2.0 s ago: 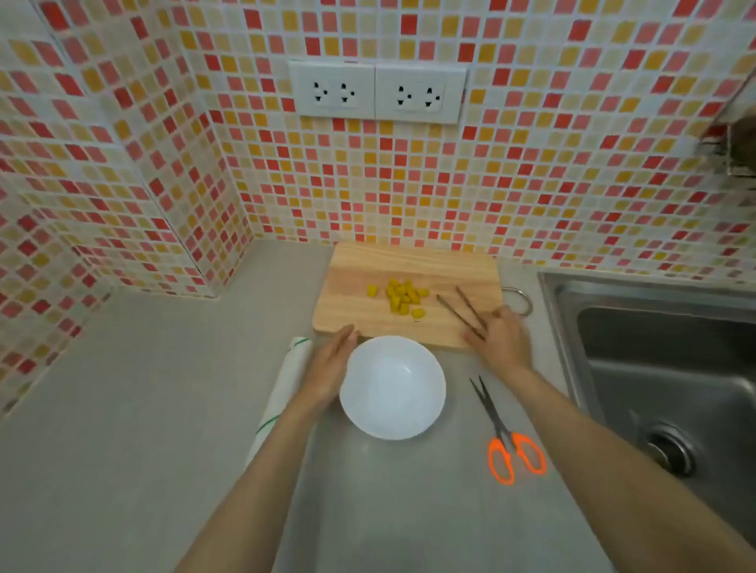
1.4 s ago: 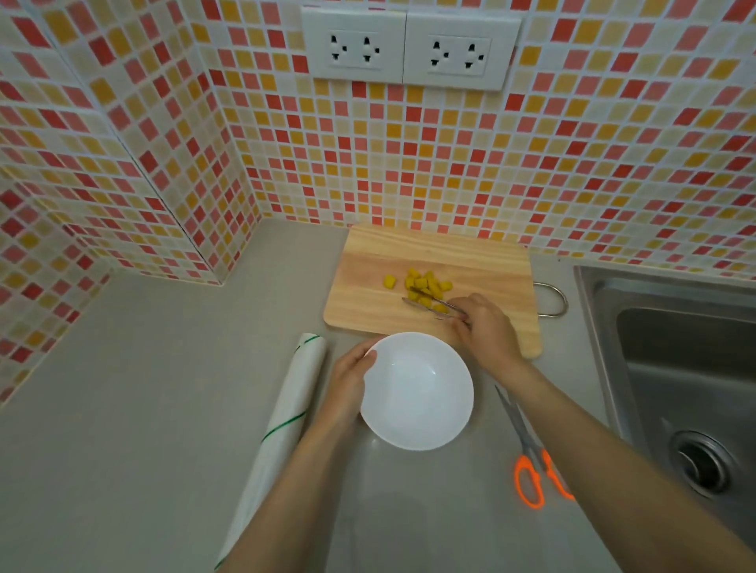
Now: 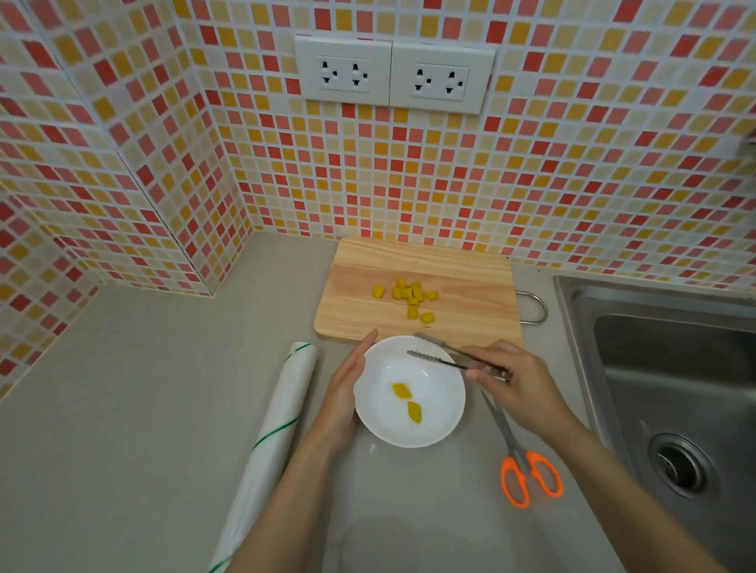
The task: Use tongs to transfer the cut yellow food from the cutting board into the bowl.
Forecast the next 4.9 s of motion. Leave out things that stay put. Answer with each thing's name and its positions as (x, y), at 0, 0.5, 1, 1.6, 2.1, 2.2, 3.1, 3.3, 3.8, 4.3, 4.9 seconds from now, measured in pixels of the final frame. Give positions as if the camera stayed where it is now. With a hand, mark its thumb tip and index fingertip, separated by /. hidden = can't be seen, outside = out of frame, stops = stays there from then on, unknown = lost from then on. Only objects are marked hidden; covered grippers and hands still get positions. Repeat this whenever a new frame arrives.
metal tongs: (458, 358) (445, 319) (444, 314) (467, 326) (448, 344) (445, 354) (450, 304) (452, 349) (467, 301) (454, 333) (436, 301)
yellow food piece: (412, 313) (412, 313) (413, 303) (406, 405) stops
yellow food piece: (428, 317) (428, 317) (428, 317) (428, 317) (404, 332) (386, 407) stops
yellow food piece: hidden hidden hidden hidden hidden hidden (412, 291) (403, 344) (400, 416) stops
yellow food piece: (432, 295) (432, 295) (432, 295) (432, 295) (432, 295) (432, 295) (432, 295) (432, 295) (432, 295) (412, 321) (375, 395)
left hand: (372, 353)/(382, 333) (369, 355)/(383, 336) (370, 353)/(384, 337) (365, 348)/(383, 336) (361, 342)/(389, 343) (361, 340)/(389, 342) (348, 343)/(388, 342) stops
right hand: (470, 374)/(460, 347) (452, 330)/(452, 323) (457, 320)/(449, 313) (475, 339)/(468, 322) (458, 356)/(447, 337) (458, 369)/(445, 344) (460, 313)/(453, 299) (464, 360)/(452, 340) (475, 312)/(472, 301) (463, 341)/(454, 326) (444, 313)/(442, 295)

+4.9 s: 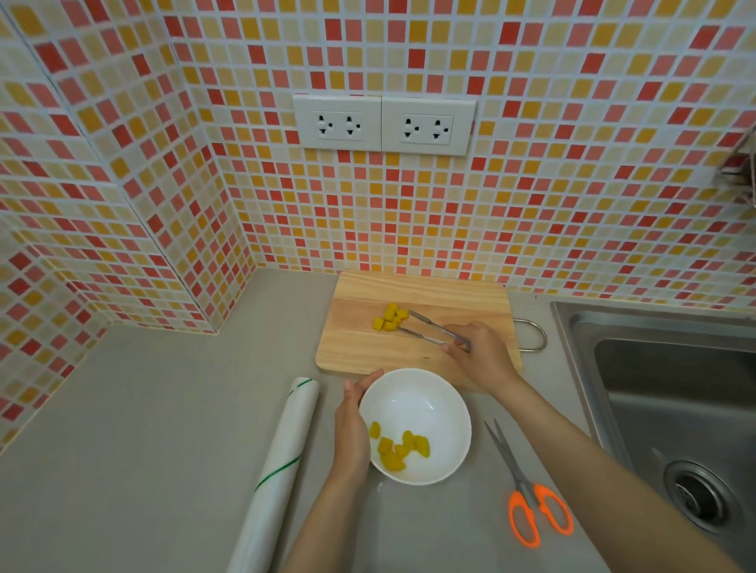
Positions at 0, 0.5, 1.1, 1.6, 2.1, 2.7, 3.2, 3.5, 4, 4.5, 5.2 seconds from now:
metal tongs: (435, 332) (423, 336) (460, 354) (428, 325) (455, 388) (401, 327) (431, 350) (468, 388) (414, 322) (408, 313) (446, 387)
yellow food piece: hidden (389, 326) (397, 432) stops
yellow food piece: hidden hidden (403, 316) (403, 313) (420, 408) stops
yellow food piece: hidden hidden (378, 324) (378, 324) (378, 324) (378, 324) (402, 337) (423, 423) stops
yellow food piece: hidden hidden hidden hidden hidden hidden hidden hidden hidden (394, 315) (392, 411)
right hand: (444, 344)/(441, 326) (434, 344)/(428, 333) (469, 373)/(464, 351) (436, 332)/(432, 330) (465, 406)/(455, 383) (413, 334)/(409, 323) (444, 362)/(435, 345) (481, 405)/(470, 378) (425, 329)/(423, 320) (425, 323)/(416, 312) (458, 399)/(445, 373)

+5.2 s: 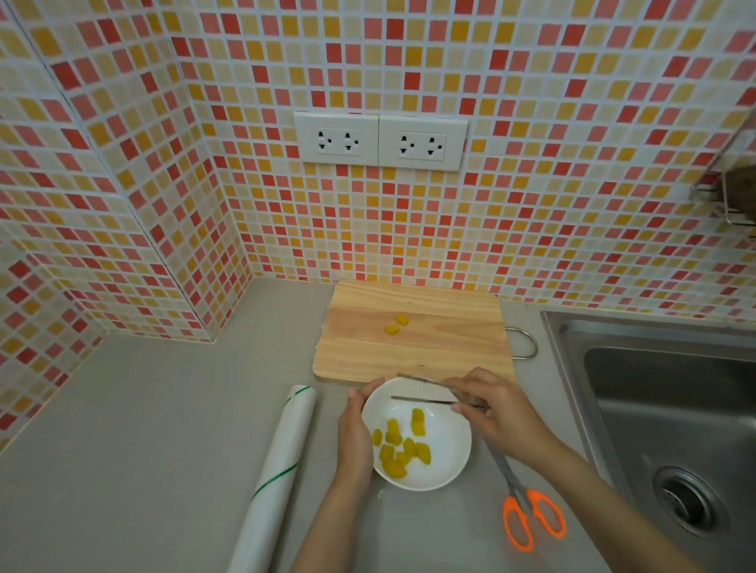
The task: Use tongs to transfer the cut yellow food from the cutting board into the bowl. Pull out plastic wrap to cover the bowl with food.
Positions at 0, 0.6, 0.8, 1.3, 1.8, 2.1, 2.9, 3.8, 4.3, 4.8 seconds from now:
metal tongs: (442, 392) (421, 330) (413, 335) (438, 393) (431, 320) (421, 334) (462, 344) (470, 363) stops
white plastic wrap roll with green stripe: (270, 489) (270, 489) (270, 489) (270, 489) (270, 489) (270, 489) (270, 489) (282, 485) (364, 476) (396, 460)
yellow food piece: (392, 330) (392, 330) (392, 331) (399, 412) (399, 412) (399, 412) (399, 412) hidden hidden hidden
yellow food piece: (402, 320) (402, 320) (402, 320) (402, 320) (402, 320) (397, 327) (401, 427) hidden hidden hidden
left hand: (352, 387)/(389, 383) (353, 390)/(388, 383) (353, 390)/(388, 382) (352, 390)/(389, 382) (351, 391)/(387, 382) (351, 392)/(387, 383) (353, 385)/(386, 378) (302, 490)/(283, 450) (368, 487)/(360, 425) (402, 464)/(393, 404)
right hand: (453, 404)/(440, 379) (428, 336)/(424, 324) (425, 337)/(420, 330) (452, 400)/(438, 379) (437, 326)/(437, 324) (430, 339)/(426, 332) (468, 358)/(470, 337) (299, 506)/(296, 462) (372, 462)/(354, 447) (420, 430)/(414, 440)

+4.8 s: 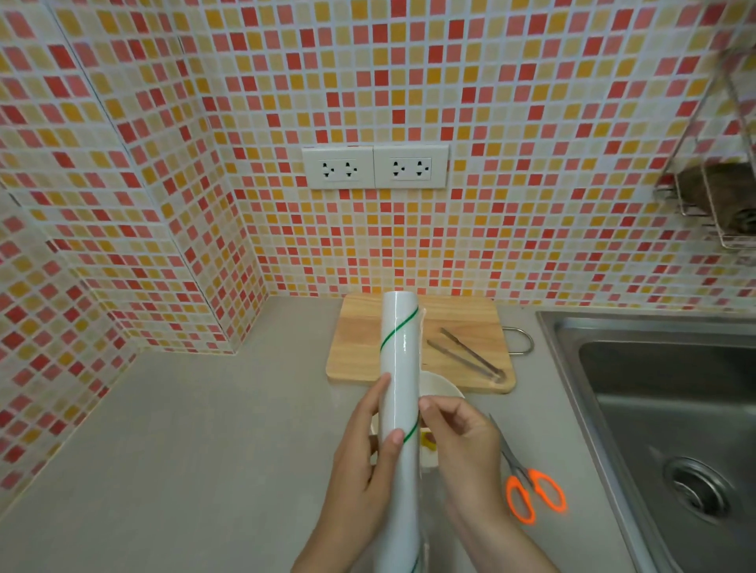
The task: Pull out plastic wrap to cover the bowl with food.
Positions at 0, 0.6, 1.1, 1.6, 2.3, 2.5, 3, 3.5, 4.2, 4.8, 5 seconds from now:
white plastic wrap roll with green stripe: (399, 428) (393, 400) (390, 414) (377, 423) (363, 437) (353, 430) (353, 427) (351, 437) stops
clear plastic wrap sheet: hidden (418, 403) (421, 441) (413, 413) (421, 434) stops
left hand: (403, 427)/(393, 376) (392, 373)/(371, 340) (399, 391)/(404, 379) (382, 396)/(387, 385) (386, 395)/(365, 373) (367, 374)/(352, 353) (357, 374)/(344, 350) (358, 388)/(341, 365) (358, 388)/(342, 364) (355, 389)/(333, 369) (355, 390)/(330, 369)
right hand: (420, 403)/(414, 410) (429, 347)/(424, 356) (432, 356)/(421, 361) (425, 347)/(415, 364) (466, 363)/(459, 371) (473, 371)/(465, 378) (485, 380)/(477, 387) (461, 389)/(462, 379) (480, 391)/(473, 380) (454, 355)/(422, 363) (479, 354)/(454, 365)

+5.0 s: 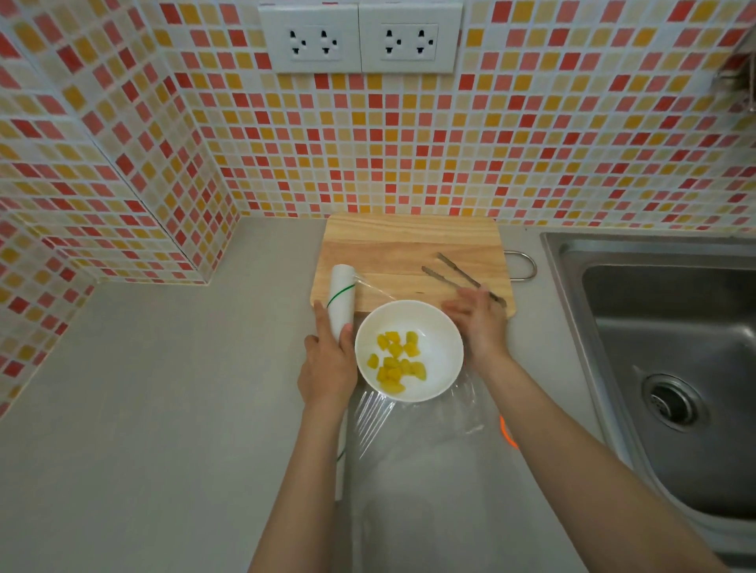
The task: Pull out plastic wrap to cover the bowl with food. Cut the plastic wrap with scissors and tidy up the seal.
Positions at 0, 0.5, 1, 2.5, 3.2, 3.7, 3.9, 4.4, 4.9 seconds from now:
white plastic wrap roll with green stripe: (340, 369) (341, 368) (341, 369) (306, 378) (306, 379) (304, 381) (303, 383) (304, 385) (294, 388)
orange-handled scissors: (506, 425) (506, 425) (506, 425) (515, 407) (523, 426) (382, 567) (366, 518) (340, 503) (346, 534)
clear plastic wrap sheet: (411, 364) (414, 363) (410, 370) (369, 422) stops
left hand: (343, 323)/(315, 301) (346, 323)/(315, 305) (349, 321)/(314, 311) (313, 339)/(289, 316) (312, 340)/(293, 318) (308, 342)/(288, 321) (306, 342)/(287, 321) (304, 344)/(291, 323) (296, 345)/(287, 325)
right hand: (481, 283)/(452, 294) (476, 342)/(486, 329) (399, 394)/(433, 277) (499, 412)/(515, 383) (531, 427)/(513, 408) (360, 543)/(367, 551) (344, 489)/(363, 507) (315, 480)/(357, 489) (320, 514)/(345, 525)

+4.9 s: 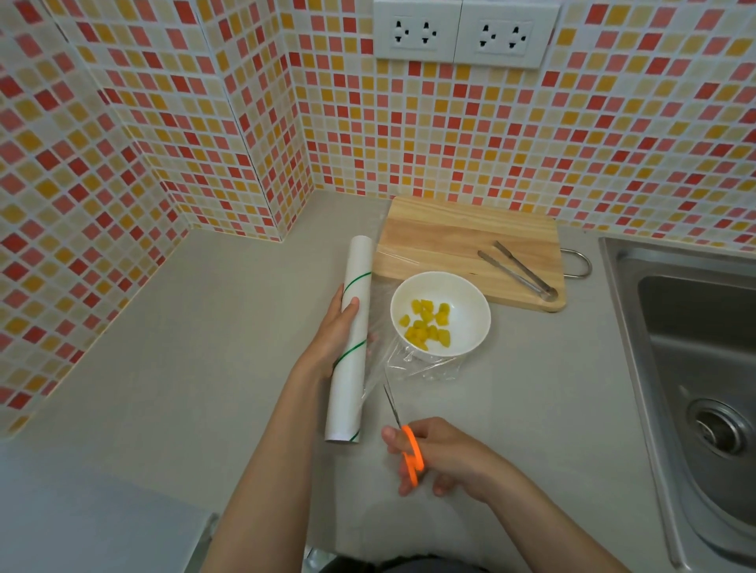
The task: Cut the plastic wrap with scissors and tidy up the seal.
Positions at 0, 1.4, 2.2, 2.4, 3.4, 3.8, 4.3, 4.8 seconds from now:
white plastic wrap roll with green stripe: (351, 337) (373, 343) (367, 345) (366, 346) (381, 353) (382, 356) (365, 359) (343, 370)
orange-handled scissors: (404, 434) (427, 400) (408, 380) (403, 372) (407, 336) (403, 315) (394, 291) (390, 268)
left hand: (359, 298)/(351, 282) (379, 304)/(378, 289) (372, 302)/(366, 293) (369, 305)/(368, 294) (378, 313)/(392, 308) (378, 316)/(389, 304) (364, 318)/(368, 302) (351, 330)/(333, 292)
right hand: (375, 428)/(387, 454) (393, 404)/(414, 422) (376, 373)/(397, 400) (375, 365)/(393, 392) (380, 314)/(397, 352) (375, 297)/(391, 332) (370, 263)/(378, 308) (368, 245)/(381, 281)

